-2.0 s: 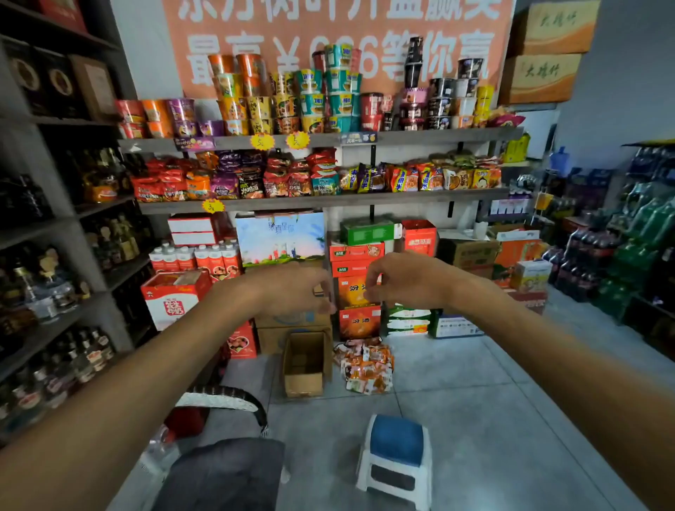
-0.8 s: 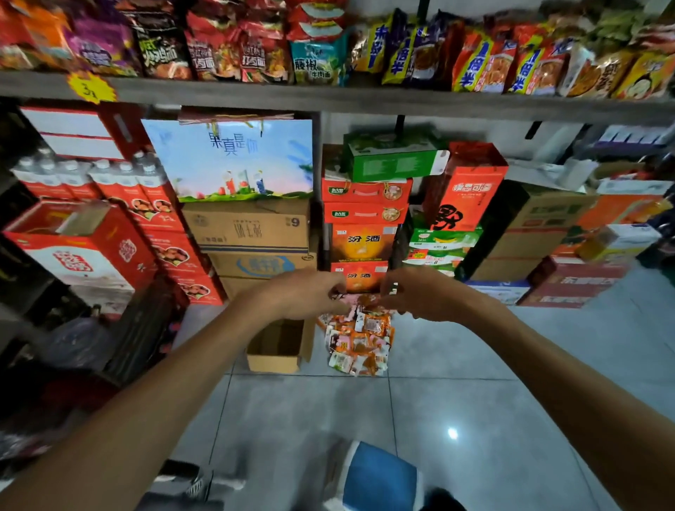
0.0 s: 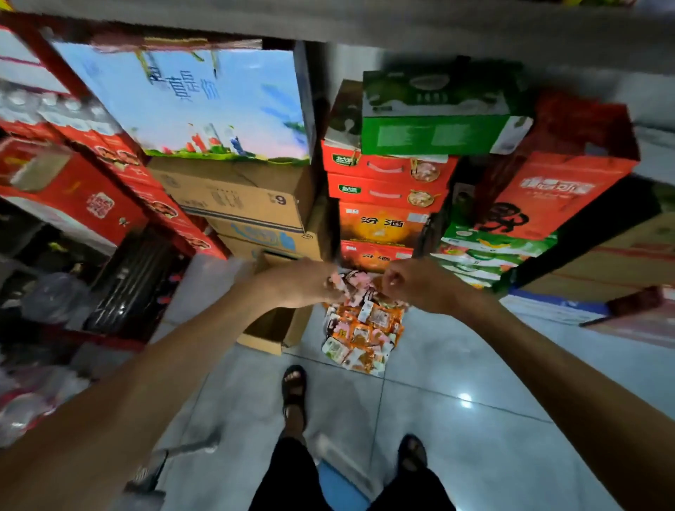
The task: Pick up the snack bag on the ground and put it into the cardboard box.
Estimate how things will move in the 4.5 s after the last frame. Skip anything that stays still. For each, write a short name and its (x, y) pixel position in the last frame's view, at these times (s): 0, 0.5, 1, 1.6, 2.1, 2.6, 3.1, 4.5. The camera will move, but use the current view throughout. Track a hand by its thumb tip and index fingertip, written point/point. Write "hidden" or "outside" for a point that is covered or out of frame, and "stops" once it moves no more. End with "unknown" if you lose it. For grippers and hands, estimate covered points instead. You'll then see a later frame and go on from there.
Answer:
bunch of green-white and orange snack bags: hidden (341, 350) (341, 350) (341, 350) (339, 346) (334, 318) (332, 320) (280, 305)
bunch of orange-edged snack bags: hidden hidden (359, 332) (359, 332) (358, 333) (358, 326) (350, 325) (311, 314)
left hand: (341, 295)/(337, 283) (344, 263)/(343, 261) (341, 339)/(345, 328) (335, 346)/(347, 336) (335, 347)/(342, 336) (334, 317)/(335, 311) (336, 314)/(339, 309) (281, 301)/(283, 295)
right hand: (381, 287)/(386, 290) (364, 269)/(365, 263) (367, 339)/(368, 333) (367, 366)/(364, 343) (364, 351)/(359, 337) (358, 320)/(358, 317) (346, 309)/(345, 305) (315, 311)/(311, 303)

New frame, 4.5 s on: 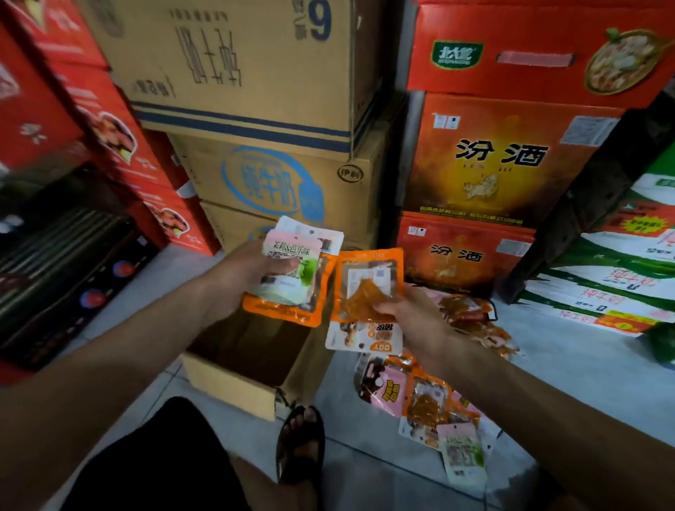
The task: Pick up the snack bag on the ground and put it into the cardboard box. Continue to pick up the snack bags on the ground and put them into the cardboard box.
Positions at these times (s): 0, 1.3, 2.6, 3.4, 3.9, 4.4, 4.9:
bunch of green-white and orange snack bags: (290, 273) (215, 317) (245, 348) (244, 357) stops
bunch of orange-edged snack bags: (366, 298) (260, 363) (270, 368) stops
pink and brown snack bag: (384, 385) (384, 385) (384, 385) (384, 385) (384, 385) (388, 395) (394, 405)
bunch of pink-green and orange snack bags: hidden hidden hidden (429, 409) (429, 409) (431, 422) (422, 418)
left hand: (293, 267)/(298, 261) (209, 314)/(203, 308) (219, 339)/(200, 306) (374, 342)/(382, 321) (384, 383)/(399, 367) (388, 393)/(390, 371) (399, 409)/(395, 389)
right hand: (371, 303)/(363, 283) (279, 358)/(278, 354) (253, 340)/(259, 346) (448, 414)/(447, 394) (450, 440)/(460, 421) (454, 443)/(453, 435) (418, 418)/(443, 403)

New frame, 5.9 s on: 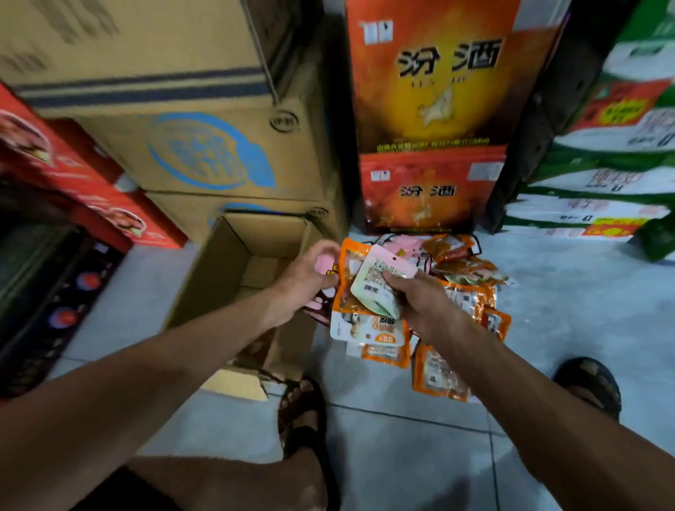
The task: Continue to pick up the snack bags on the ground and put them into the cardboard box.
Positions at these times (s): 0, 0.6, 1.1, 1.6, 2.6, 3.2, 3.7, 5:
pink and brown snack bag: (323, 282) (200, 269) (201, 293) (222, 324) (234, 332) stops
bunch of pink-green and orange snack bags: (374, 288) (246, 254) (257, 310) (266, 353) hidden hidden hidden hidden
bunch of clear orange-edged snack bags: (380, 332) (380, 332) (380, 332) (380, 332) (380, 332) (380, 332) (380, 330) (290, 243)
clear orange-edged snack bag: (441, 374) (441, 374) (441, 374) (441, 374) (441, 374) (441, 374) (422, 356) (325, 256)
left hand: (340, 278)/(344, 257) (214, 245)/(224, 247) (197, 294)/(188, 265) (215, 321)/(217, 305) (314, 255)/(316, 234) (373, 342)/(386, 312) (374, 341)/(369, 305) (304, 240)/(305, 237)
right hand: (381, 279)/(380, 271) (233, 251)/(242, 215) unknown

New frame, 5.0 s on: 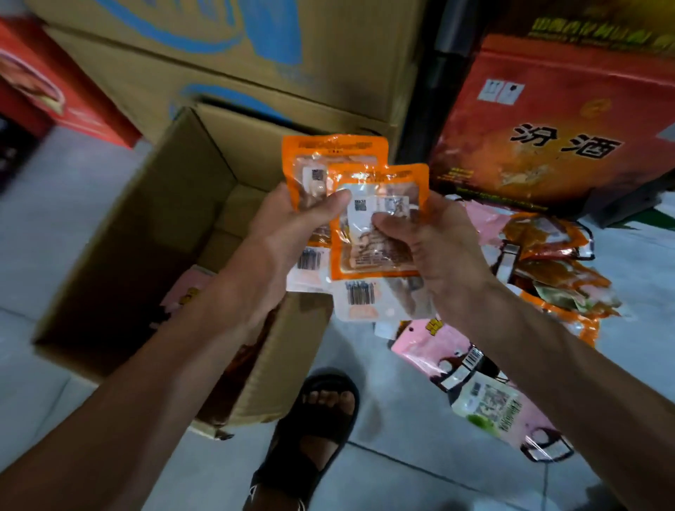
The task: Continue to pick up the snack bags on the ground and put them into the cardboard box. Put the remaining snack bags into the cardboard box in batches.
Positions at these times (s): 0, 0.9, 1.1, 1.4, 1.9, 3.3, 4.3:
bunch of clear orange-edged snack bags: (320, 200) (175, 227) (188, 227) (238, 212) hidden (244, 223) (244, 223)
clear orange-edged snack bag: (377, 234) (286, 240) (275, 241) (287, 236) stops
bunch of pink and brown snack bags: (438, 351) (438, 351) (438, 351) (438, 351) (438, 351) (433, 353) (418, 295)
bunch of green-white and pink snack bags: (504, 412) (504, 412) (504, 412) (504, 412) (504, 412) (519, 425) (484, 301)
left hand: (350, 200)/(346, 189) (179, 223)/(143, 196) (192, 218)/(162, 204) (233, 204)/(213, 195) (287, 175)/(272, 145) (425, 371)/(446, 330) (439, 281)/(458, 277)

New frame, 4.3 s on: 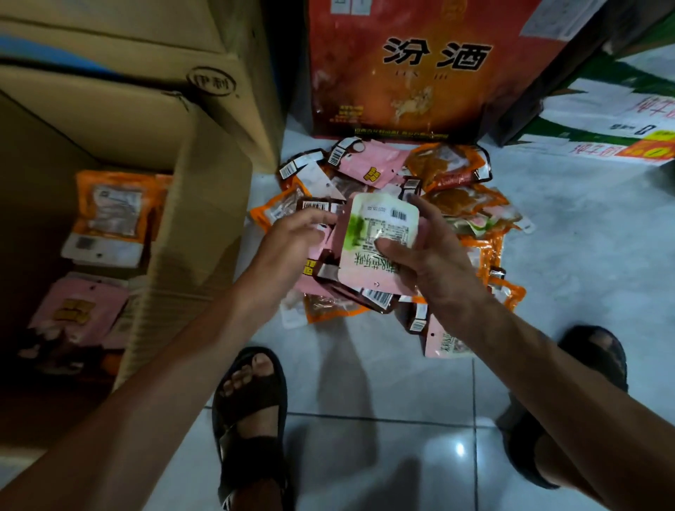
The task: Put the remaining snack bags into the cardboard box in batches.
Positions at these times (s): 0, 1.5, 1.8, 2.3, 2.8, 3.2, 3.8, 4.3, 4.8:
bunch of pink and brown snack bags: (320, 251) (22, 223) (54, 232) (64, 221) (93, 216) (97, 207) stops
bunch of green-white and pink snack bags: (378, 242) (129, 208) (156, 224) stops
bunch of clear orange-edged snack bags: (322, 305) (322, 305) (322, 305) (322, 305) (322, 305) (322, 305) (322, 305) (336, 286) (334, 297)
left hand: (323, 230)/(344, 222) outside (22, 228)/outside (23, 211)/(20, 198) outside (12, 223)/outside (331, 293)/(326, 239) (329, 292)/(324, 259) (336, 290)/(327, 258)
right hand: (378, 249)/(399, 198) (146, 210)/(151, 187) (165, 203)/(154, 176) (68, 232)/(70, 222) (105, 209)/(113, 205) (85, 184)/(73, 179) (410, 308)/(406, 291) (454, 355)/(454, 310) (435, 278)/(436, 242)

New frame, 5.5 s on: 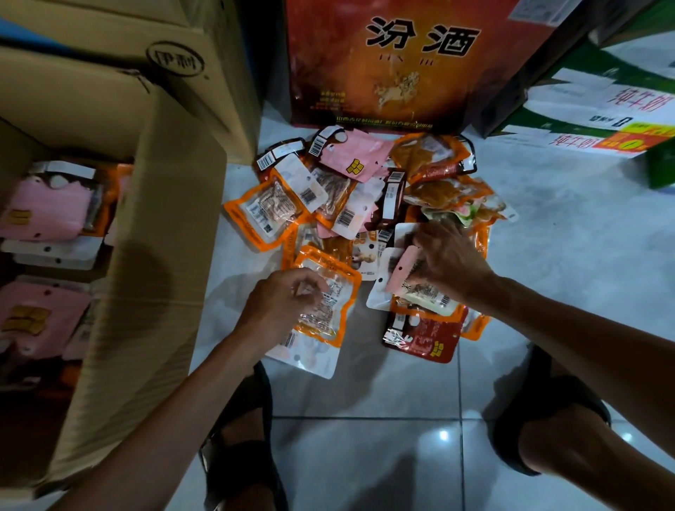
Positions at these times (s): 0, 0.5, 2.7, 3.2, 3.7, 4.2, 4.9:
bunch of clear orange-edged snack bags: (319, 309) (303, 252) outside (11, 301) (1, 336) (15, 331) (15, 331)
bunch of pale green and clear orange snack bags: (420, 279) (396, 198) outside outside outside hidden hidden
left hand: (318, 297)/(328, 294) (301, 212)/(322, 219) outside outside outside (104, 197)/(106, 167) (323, 271)/(338, 242)
right hand: (406, 278)/(412, 242) (392, 174)/(399, 173) outside outside/(7, 283) outside/(2, 325) (279, 219)/(263, 219) (431, 360)/(423, 292)

